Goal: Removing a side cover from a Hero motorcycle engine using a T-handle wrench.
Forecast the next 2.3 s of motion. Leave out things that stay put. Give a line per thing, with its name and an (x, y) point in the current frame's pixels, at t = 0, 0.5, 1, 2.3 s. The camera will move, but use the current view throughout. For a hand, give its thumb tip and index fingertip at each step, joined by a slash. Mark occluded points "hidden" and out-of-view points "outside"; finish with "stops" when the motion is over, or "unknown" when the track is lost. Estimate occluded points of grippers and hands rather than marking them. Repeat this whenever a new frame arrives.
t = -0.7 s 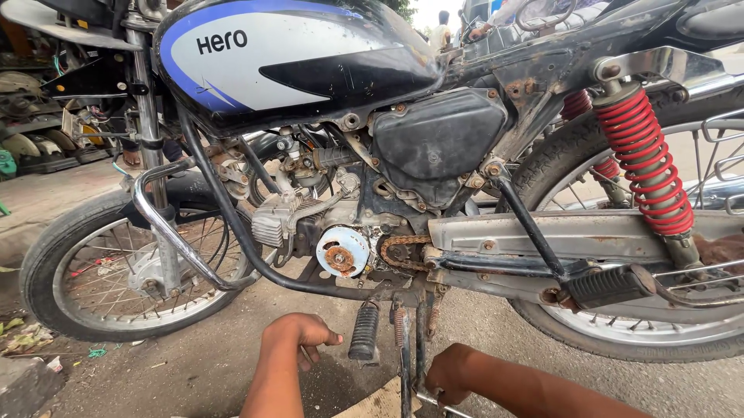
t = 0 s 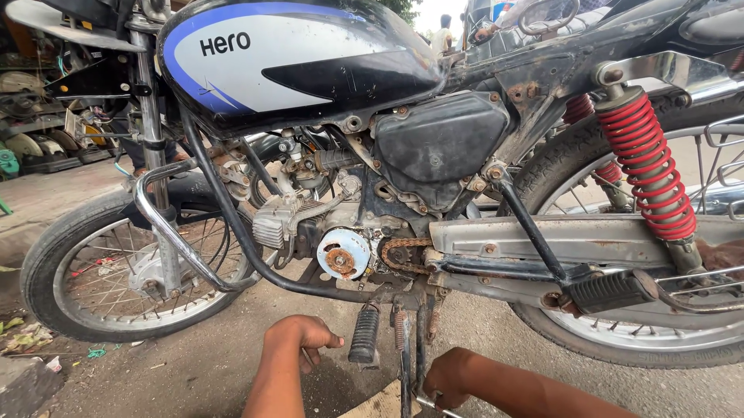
metal T-handle wrench: (442, 409) (423, 405) (429, 405) hidden
left hand: (339, 344)/(324, 344) (336, 348)/(319, 348) (338, 350)/(319, 349) (351, 263)/(299, 248)

